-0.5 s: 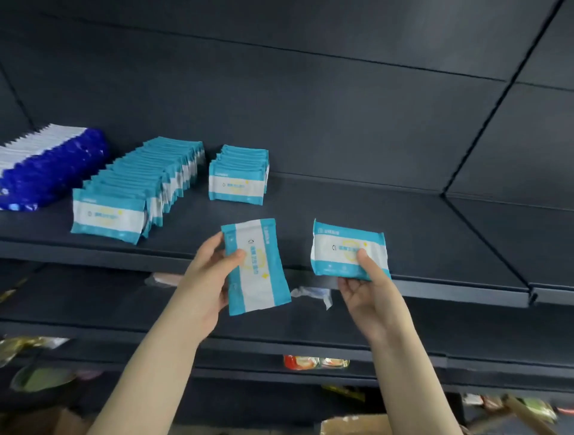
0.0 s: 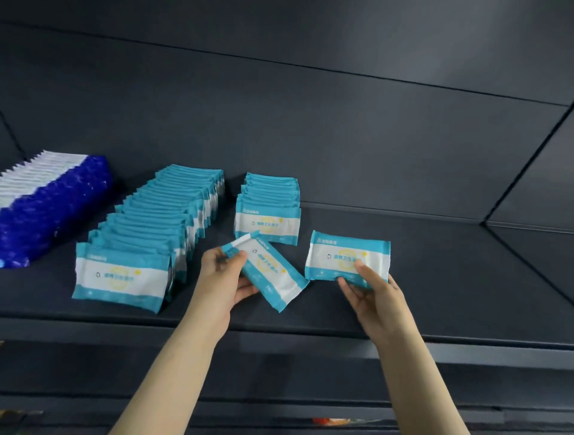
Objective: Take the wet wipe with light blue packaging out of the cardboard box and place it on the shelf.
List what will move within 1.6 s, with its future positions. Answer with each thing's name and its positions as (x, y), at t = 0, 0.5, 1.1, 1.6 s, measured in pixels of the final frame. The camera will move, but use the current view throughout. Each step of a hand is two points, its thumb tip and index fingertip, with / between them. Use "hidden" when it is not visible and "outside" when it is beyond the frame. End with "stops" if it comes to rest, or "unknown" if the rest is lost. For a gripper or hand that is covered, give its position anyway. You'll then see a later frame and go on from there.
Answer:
light blue wet wipe pack: (267, 270) (260, 234) (249, 224) hidden
light blue wet wipe pack: (348, 260) (331, 243) (288, 231) (265, 234)
left hand: (243, 252)/(237, 248) (247, 246)/(234, 221) (227, 221)/(232, 216) (236, 241)/(235, 217)
right hand: (355, 263)/(356, 257) (335, 249)/(343, 237) (294, 235)/(301, 221) (272, 236)/(292, 218)

